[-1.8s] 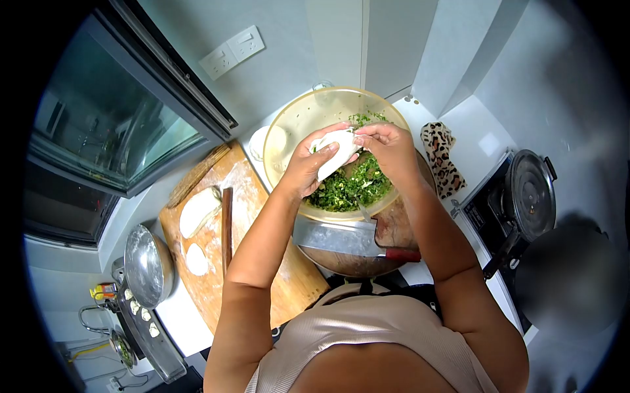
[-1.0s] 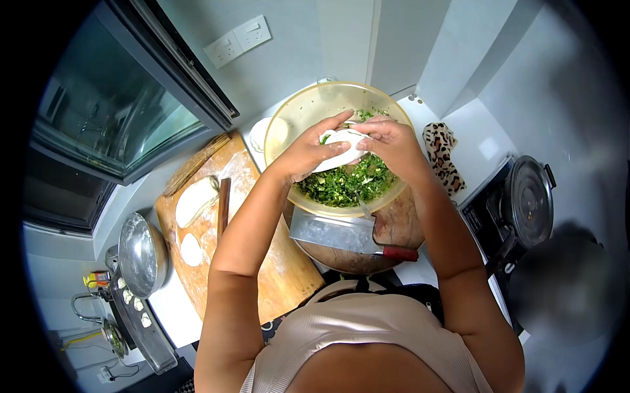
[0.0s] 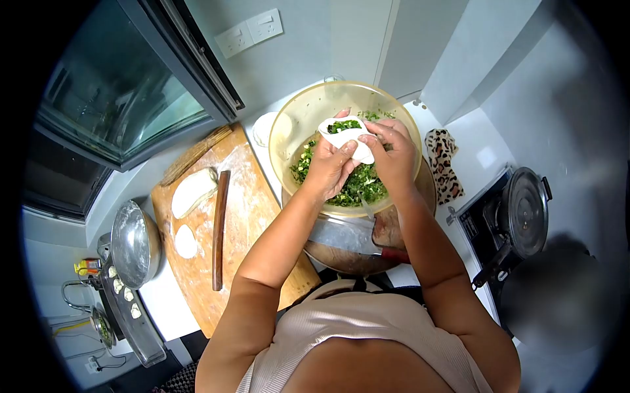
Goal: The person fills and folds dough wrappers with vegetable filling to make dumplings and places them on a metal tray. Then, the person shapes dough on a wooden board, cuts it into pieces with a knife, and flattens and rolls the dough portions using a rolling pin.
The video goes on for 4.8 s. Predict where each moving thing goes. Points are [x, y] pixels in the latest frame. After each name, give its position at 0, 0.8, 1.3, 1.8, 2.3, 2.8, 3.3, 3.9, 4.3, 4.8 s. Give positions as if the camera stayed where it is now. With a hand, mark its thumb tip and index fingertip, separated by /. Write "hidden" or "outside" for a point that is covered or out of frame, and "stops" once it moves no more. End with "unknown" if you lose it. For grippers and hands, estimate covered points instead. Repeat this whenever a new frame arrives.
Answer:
white filled dumpling: [349, 139] [352, 148] [356, 146] [358, 152] [361, 146] [359, 160] [358, 160] [358, 167] [359, 168] [349, 172]
left hand: [354, 137]/[348, 112] [349, 132]/[358, 124] [345, 125]/[364, 119] [348, 124]/[366, 125] [335, 100]/[371, 120] [364, 159]/[364, 137] [362, 158]/[363, 144] [365, 159]/[368, 145] [361, 159]/[361, 141] [332, 164]/[343, 152]
right hand: [365, 137]/[367, 126] [361, 138]/[362, 130] [367, 133]/[367, 128] [358, 142]/[360, 133] [363, 129]/[366, 123] [351, 151]/[346, 136] [366, 119]/[368, 116] [349, 145]/[347, 141] [343, 146]/[338, 134] [354, 178]/[351, 142]

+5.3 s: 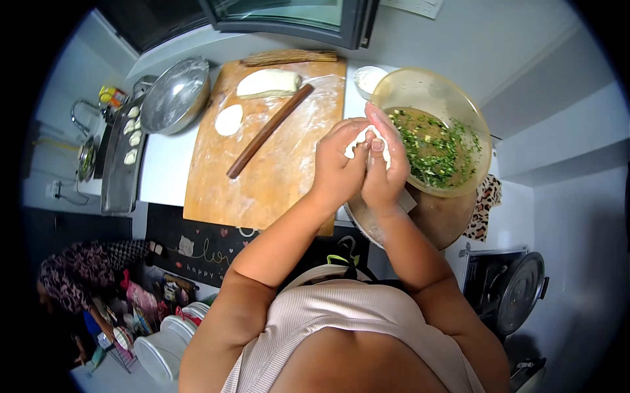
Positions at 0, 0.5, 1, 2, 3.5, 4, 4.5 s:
white filled dumpling: [368, 143] [244, 149] [159, 164] [122, 175] [129, 174] stops
white dumpling wrapper: [228, 120] [228, 120] [228, 120] [228, 120] [230, 119] [230, 132] [342, 115]
left hand: [371, 136]/[373, 125] [240, 141]/[247, 130] [136, 156]/[163, 139] [121, 173]/[123, 169] [162, 169]/[165, 167] [218, 122]/[241, 115] [322, 95]/[357, 85]
right hand: [373, 137]/[371, 114] [241, 139]/[242, 118] [157, 147]/[163, 135] [123, 185]/[127, 185] [226, 119]/[239, 110] [230, 131]/[247, 120] [434, 177]/[430, 165]

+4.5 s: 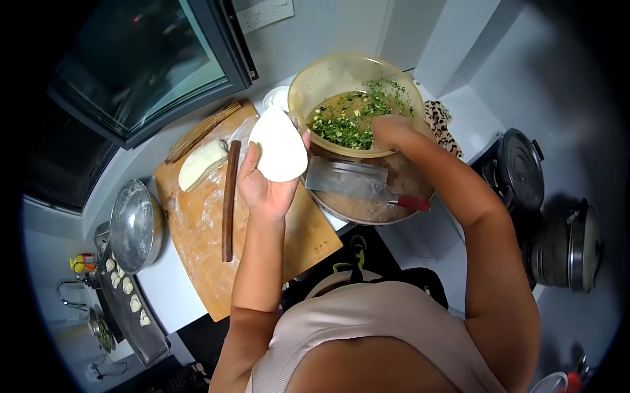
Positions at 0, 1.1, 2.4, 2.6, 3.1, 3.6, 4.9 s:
white dumpling wrapper: [278, 145] [298, 137] [349, 93] [346, 96] [316, 103] [308, 105] [346, 94]
metal spoon: hidden [357, 117] [362, 87] [363, 73] [374, 100] [382, 120] [364, 86]
left hand: [251, 142]/[272, 114] [281, 131]/[291, 125] [322, 91]/[342, 78] [319, 93]/[337, 81] [289, 102]/[307, 86] [282, 103]/[299, 89] [321, 90]/[342, 77]
right hand: [383, 139]/[373, 132] [362, 124]/[358, 127] [385, 112]/[372, 97] [389, 100]/[380, 86] [381, 123]/[379, 123] [389, 121]/[383, 122] [382, 117]/[372, 98]

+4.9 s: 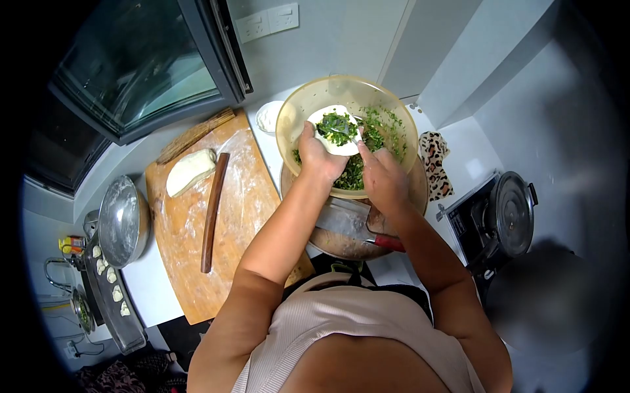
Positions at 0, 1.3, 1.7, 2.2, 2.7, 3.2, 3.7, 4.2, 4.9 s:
white dumpling wrapper: [335, 130] [327, 134] [336, 138] [336, 143] [339, 146] [346, 141] [346, 132] [353, 131] [356, 139]
metal spoon: [349, 134] hidden hidden hidden [380, 187] stops
left hand: [309, 122]/[334, 109] [303, 128]/[330, 115] [312, 128]/[339, 117] [319, 127]/[339, 126] [330, 134]/[344, 127] [357, 141]/[352, 125] [348, 129]/[346, 114] [356, 132]/[351, 114] [363, 142]/[359, 122]
right hand: [367, 162]/[359, 143] [342, 173]/[348, 135] [363, 165]/[356, 152] [359, 168]/[354, 160] [352, 140]/[351, 134] [354, 131]/[353, 123] [388, 119]/[383, 114] [376, 136]/[376, 126] [376, 131]/[377, 120]

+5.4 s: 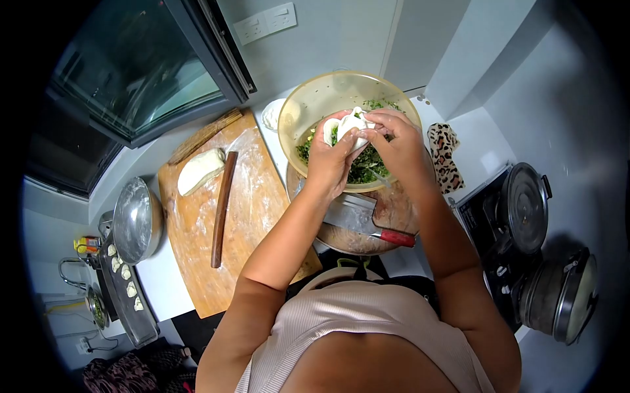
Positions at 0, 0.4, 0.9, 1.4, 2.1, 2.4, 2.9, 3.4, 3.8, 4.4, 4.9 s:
white dumpling wrapper: [348, 129] [353, 134] [356, 125] [351, 133] [349, 125] [350, 132] [347, 136] [346, 137] [348, 139] [354, 151] [290, 187]
left hand: [355, 129]/[349, 113] [360, 135]/[355, 120] [359, 138]/[345, 108] [360, 146]/[354, 114] [352, 131]/[338, 105] [352, 131]/[347, 113] [350, 137]/[335, 108] [350, 144]/[341, 109] [351, 145]/[348, 115] [357, 155]/[355, 121] [284, 188]/[281, 164]
right hand: [368, 127]/[369, 122] [368, 120]/[368, 116] [368, 119]/[365, 114] [354, 124]/[354, 119] [358, 121]/[357, 109] [359, 122]/[356, 117] [356, 126]/[352, 112] [344, 128]/[342, 121] [346, 125]/[344, 114] [339, 141]/[337, 136] [292, 185]/[287, 150]

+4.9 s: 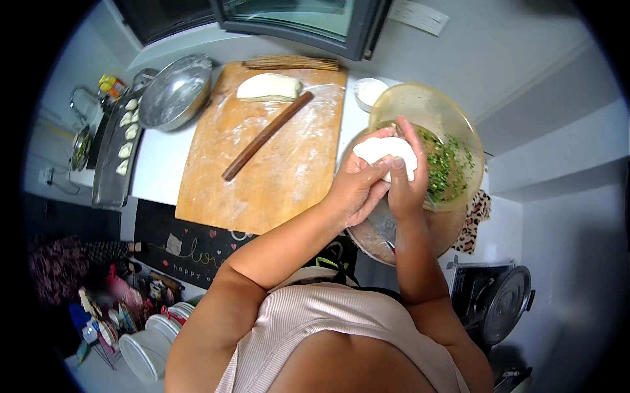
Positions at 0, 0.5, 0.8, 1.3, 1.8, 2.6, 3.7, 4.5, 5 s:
white dumpling wrapper: [387, 155] [146, 180] [110, 191] [113, 199] [114, 188] [120, 187] [120, 187] [120, 187] hidden
wooden rolling pin: [267, 135] [267, 135] [267, 135] [267, 135] [267, 135] [246, 137] [203, 123] [211, 109] [212, 111]
left hand: [388, 152]/[390, 132] [148, 176]/[149, 164] [112, 186]/[116, 180] [109, 200]/[111, 192] [114, 187]/[116, 181] [127, 176]/[131, 177] [198, 163]/[190, 143] [210, 135]/[205, 114] [248, 85]/[248, 85]
right hand: [395, 155]/[403, 125] [141, 175]/[139, 160] [106, 189]/[106, 175] [119, 182]/[113, 194] [121, 173]/[122, 184] [211, 174]/[212, 177] [240, 81]/[254, 69] [233, 95]/[238, 77] [280, 103]/[291, 84]

